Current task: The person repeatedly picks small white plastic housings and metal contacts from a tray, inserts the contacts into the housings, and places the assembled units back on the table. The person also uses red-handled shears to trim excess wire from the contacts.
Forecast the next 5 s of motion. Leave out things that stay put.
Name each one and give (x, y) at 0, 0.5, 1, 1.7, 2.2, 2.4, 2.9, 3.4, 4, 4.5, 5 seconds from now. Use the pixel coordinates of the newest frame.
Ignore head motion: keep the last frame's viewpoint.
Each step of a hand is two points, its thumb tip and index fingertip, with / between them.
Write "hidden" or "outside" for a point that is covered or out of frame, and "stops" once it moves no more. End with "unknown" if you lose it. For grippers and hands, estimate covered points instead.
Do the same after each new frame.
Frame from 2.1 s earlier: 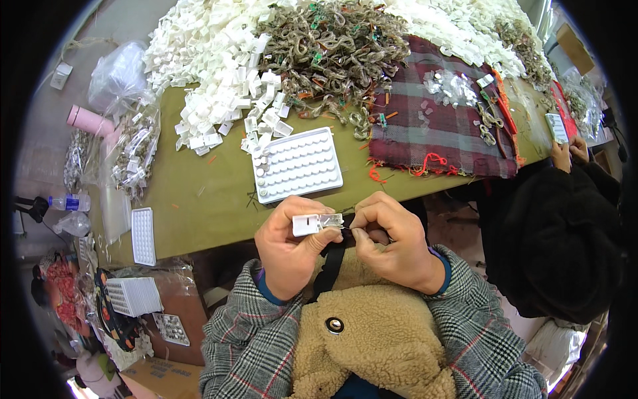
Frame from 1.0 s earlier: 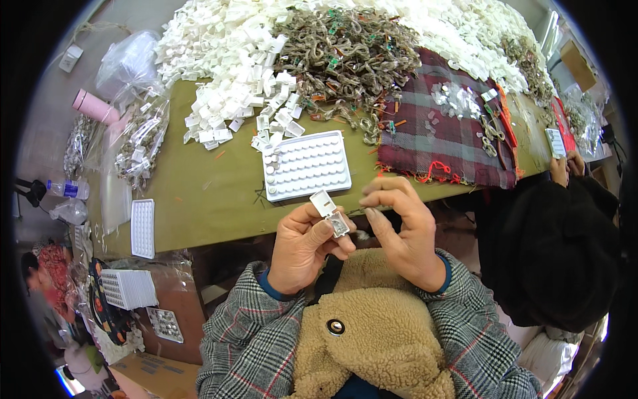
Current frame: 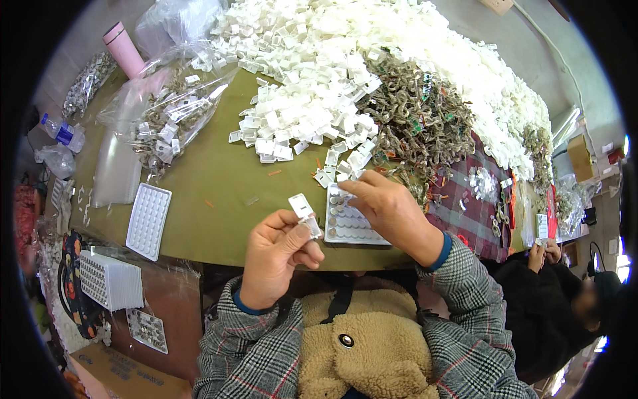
white hinged plastic housing: (306, 216) (291, 205) (287, 203) (303, 222) (322, 250) (318, 243) (295, 237) (295, 237) (330, 254) (359, 257) (351, 252)
left hand: (302, 224)/(312, 219) (287, 211)/(298, 205) (284, 208)/(294, 200) (294, 233)/(303, 225) (309, 257)/(324, 247) (313, 256)/(323, 252) (295, 244)/(303, 234) (294, 244)/(302, 234) (321, 262)/(334, 252) (347, 265)/(357, 256) (344, 260)/(356, 257)
right hand: (358, 200)/(352, 187) (357, 189)/(344, 178) (355, 203)/(343, 187) (335, 237)/(332, 228) (345, 256)/(335, 244) (334, 269)/(323, 255) (353, 213)/(350, 193) (351, 211)/(344, 191) (355, 235)/(351, 221) (369, 264)/(373, 258) (362, 279)/(360, 262)

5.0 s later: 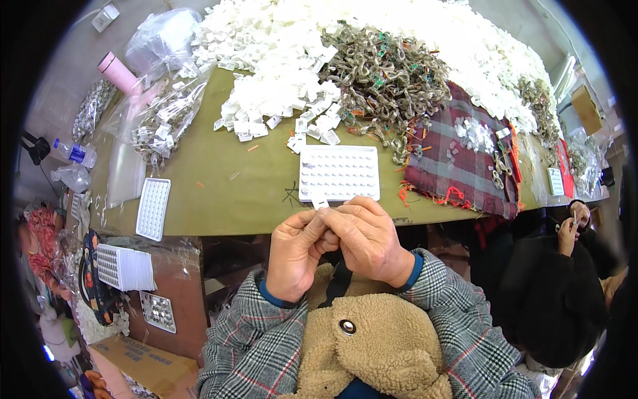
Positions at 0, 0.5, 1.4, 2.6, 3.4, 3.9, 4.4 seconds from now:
white hinged plastic housing: (321, 206) (340, 228) (339, 241) (388, 242) (356, 232) (361, 229) (341, 221)
left hand: (317, 216)/(330, 214) (338, 242)/(346, 237) (322, 232)/(346, 231) (382, 231)/(389, 234) (343, 230)/(357, 219) (351, 229)/(361, 220) (329, 217)/(342, 209)
right hand: (336, 235)/(325, 212) (337, 226)/(338, 226) (346, 256)/(343, 237) (448, 171)/(443, 165) (370, 228)/(370, 222) (373, 231)/(372, 221) (359, 205)/(359, 200)

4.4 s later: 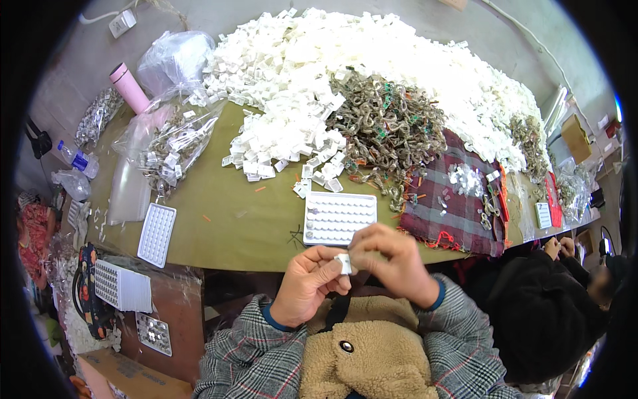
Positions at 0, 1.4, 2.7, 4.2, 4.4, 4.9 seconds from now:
white hinged plastic housing: (343, 263) (334, 279) hidden hidden hidden hidden
white hinged plastic housing: hidden (348, 275) (251, 201) (249, 220) (240, 224) (242, 226)
coiled wire with green circuit board: hidden (359, 169) (281, 146) (272, 199) (278, 208) (286, 200)
left hand: (332, 260)/(343, 253) (346, 284)/(355, 278) (248, 208)/(257, 198) (262, 212)/(266, 201) (256, 210)/(260, 209) (265, 214)/(267, 212)
right hand: (359, 250)/(360, 246) (361, 175)/(365, 170) (282, 144)/(283, 144) (280, 188)/(278, 196) (280, 194)/(280, 201) (294, 189)/(290, 196)

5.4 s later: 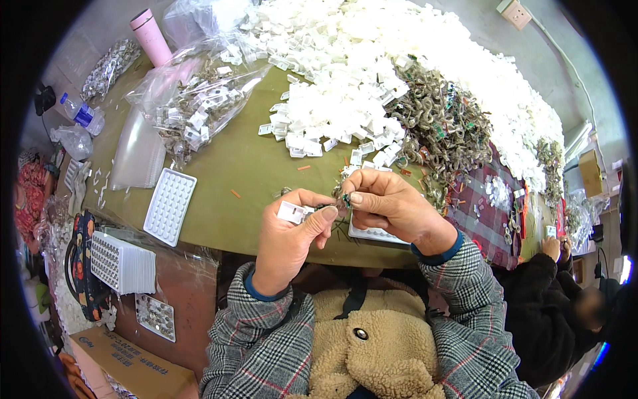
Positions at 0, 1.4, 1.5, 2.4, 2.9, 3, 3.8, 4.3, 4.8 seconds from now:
white hinged plastic housing: hidden hidden hidden hidden hidden hidden (335, 259) (301, 230) (308, 231)
white hinged plastic housing: (295, 212) (376, 262) (376, 255) (355, 244) (361, 260) (361, 262) (355, 245) (317, 214) (324, 215)
coiled wire with green circuit board: (343, 202) (392, 252) (407, 236) (371, 249) (379, 264) (380, 266) (367, 263) (334, 239) (340, 241)
coiled wire with small circuit board: (287, 192) (292, 178) stops
left hand: (332, 208)/(332, 206) (378, 270)/(382, 258) (374, 262)/(380, 252) (361, 251)/(362, 235) (373, 266)/(368, 255) (373, 269)/(370, 256) (350, 251)/(355, 248) (311, 221)/(322, 215) (319, 223)/(330, 214)
right hand: (350, 194)/(344, 197) (403, 245)/(395, 245) (411, 238)/(402, 237) (377, 263)/(375, 247) (382, 268)/(388, 263) (380, 269)/(385, 263) (379, 253)/(378, 244) (366, 229)/(365, 220) (374, 226)/(365, 215)

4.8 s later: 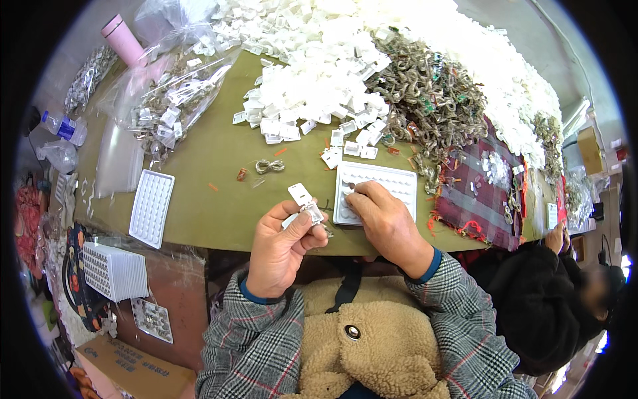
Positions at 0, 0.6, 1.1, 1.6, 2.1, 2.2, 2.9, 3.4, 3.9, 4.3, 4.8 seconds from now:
white hinged plastic housing: (289, 221) (289, 230) (291, 227) (305, 240) (301, 246) (297, 241) (297, 227) (309, 263) (357, 280) hidden hidden
white hinged plastic housing: (306, 203) (305, 212) (307, 210) (325, 216) (320, 223) (317, 224) (315, 208) (333, 238) (380, 264) (378, 271) (391, 260)
coiled wire with green circuit board: (325, 229) (325, 238) (329, 238) (337, 251) (337, 251) (337, 251) (339, 234) hidden hidden hidden hidden
left hand: (300, 213)/(312, 202) (300, 221)/(310, 211) (303, 218)/(314, 210) (319, 232)/(331, 222) (318, 236)/(327, 229) (315, 233)/(323, 227) (309, 219)/(319, 208) (326, 255)/(337, 247) (375, 280)/(378, 273) (365, 260)/(378, 263) (375, 246)/(383, 252)
right hand: (362, 211)/(352, 199) (373, 194)/(367, 183) (359, 191)/(353, 181) (345, 245)/(332, 228) (345, 243)/(336, 221) (357, 213)/(354, 192) (341, 214)/(340, 206) (346, 269)/(346, 258) (378, 267)/(375, 263) (386, 285)/(397, 274) (397, 271)/(410, 260)

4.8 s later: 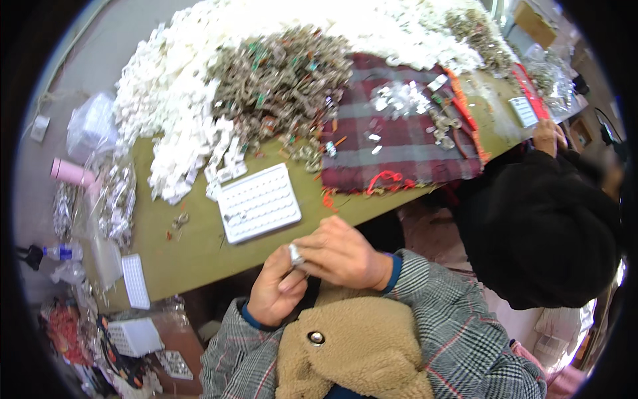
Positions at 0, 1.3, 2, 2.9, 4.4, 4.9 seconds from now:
white hinged plastic housing: (296, 255) (313, 264) (285, 271) (226, 259) (260, 282) (229, 286)
coiled wire with small circuit board: (179, 221) (179, 221) (179, 221) (179, 221) (257, 250) (214, 250)
left hand: (281, 247)/(291, 250) (300, 255)/(309, 255) (271, 270)/(280, 256) (216, 260)/(222, 249) (283, 281)/(280, 278) (255, 277)/(251, 270)
right hand: (305, 265)/(305, 250) (380, 161)/(378, 155) (297, 258)/(290, 256) (233, 255)/(225, 249) (260, 245)/(248, 239) (264, 270)/(250, 248)

